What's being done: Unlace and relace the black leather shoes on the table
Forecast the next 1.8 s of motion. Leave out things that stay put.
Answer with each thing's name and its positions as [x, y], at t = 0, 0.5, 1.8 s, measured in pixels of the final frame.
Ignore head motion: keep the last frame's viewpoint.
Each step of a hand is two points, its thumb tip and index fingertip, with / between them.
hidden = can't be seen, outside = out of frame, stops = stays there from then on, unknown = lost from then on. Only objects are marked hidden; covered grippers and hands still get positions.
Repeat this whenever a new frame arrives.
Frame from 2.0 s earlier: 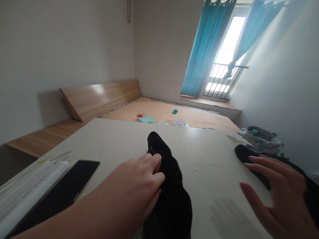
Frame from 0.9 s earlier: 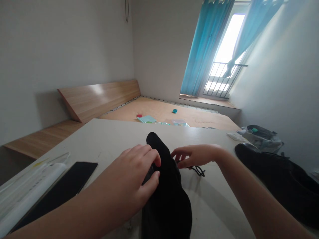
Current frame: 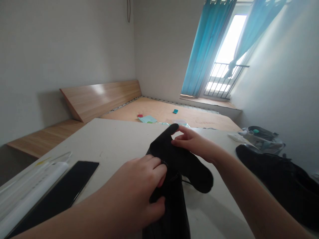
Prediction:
black insole: [182, 161] [168, 153] [192, 204]
left hand: [157, 192]/[158, 190] [157, 182]/[160, 182] [146, 188]/[163, 166]
right hand: [171, 143]/[172, 138] [163, 164]/[171, 156] outside

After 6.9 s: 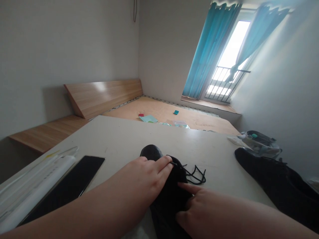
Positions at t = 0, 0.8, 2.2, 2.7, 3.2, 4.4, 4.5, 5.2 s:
black leather shoe: [167, 196] [168, 181] [166, 193] stops
black shoelace: [196, 175] [196, 175] [124, 148] [135, 157] [136, 161] [152, 155] [152, 154] [171, 153]
left hand: [151, 185]/[171, 167] [172, 210]/[171, 199] [132, 104]/[143, 109] [155, 114]/[160, 120] [146, 103]/[134, 118] unknown
right hand: [187, 220]/[182, 238] outside [211, 100]/[220, 112] [167, 162]/[167, 161] [170, 156]/[168, 154] [197, 120]/[195, 123] [183, 136]/[185, 138] [184, 180]/[186, 178]

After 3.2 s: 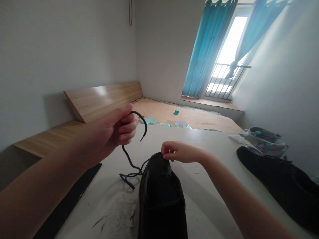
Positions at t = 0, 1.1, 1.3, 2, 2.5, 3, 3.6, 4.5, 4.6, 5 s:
black shoelace: [131, 166] [149, 158] [147, 158] [167, 156] [167, 156] [187, 186] [170, 158] [171, 165] [172, 166] [172, 173]
right hand: [166, 159]/[164, 157] [192, 121]/[191, 124] [178, 138]/[180, 140] [180, 184]/[182, 183] [176, 181]/[179, 181] [172, 179]/[168, 175] [181, 180]/[173, 184] [162, 157]/[170, 156] [161, 159]/[170, 157] [165, 150]/[167, 170]

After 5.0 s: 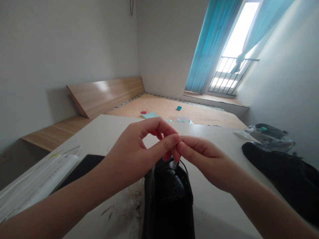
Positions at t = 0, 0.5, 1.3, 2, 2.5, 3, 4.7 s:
black shoelace: [179, 166] [173, 165] [180, 162] hidden hidden [205, 169] [162, 167]
left hand: [175, 134]/[173, 140] [154, 162]/[153, 156] [148, 146]/[165, 135] [173, 189]/[177, 163] [174, 184]/[175, 165] [180, 182]/[176, 168] unknown
right hand: [175, 141]/[177, 162] [172, 139]/[175, 158] [193, 158]/[198, 172] unknown

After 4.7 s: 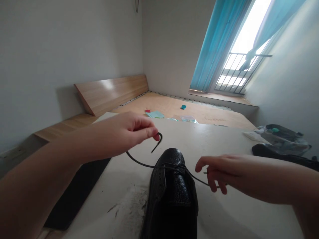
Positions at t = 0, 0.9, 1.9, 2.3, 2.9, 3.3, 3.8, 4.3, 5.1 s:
black shoelace: [169, 167] [170, 168] [170, 168] [170, 167] [169, 167] [169, 166] [172, 168] [177, 167] [176, 168]
right hand: [208, 170]/[201, 174] [194, 190]/[184, 180] [190, 184]/[186, 178] [190, 186]/[187, 178] [194, 190]/[191, 189] [190, 190]/[189, 190] [192, 184]/[193, 190] [201, 194]/[193, 192] [187, 171]/[191, 178]

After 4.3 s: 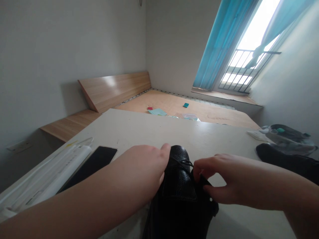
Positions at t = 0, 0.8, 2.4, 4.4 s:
black leather shoe: [179, 195] [178, 195] [179, 198] [178, 203]
black shoelace: [182, 163] [182, 165] [221, 198] [215, 177]
left hand: [163, 168]/[163, 168] [167, 168]/[165, 174] [184, 165]/[186, 165] [186, 193]/[189, 165]
right hand: [206, 190]/[199, 188] [193, 167]/[197, 174] unknown

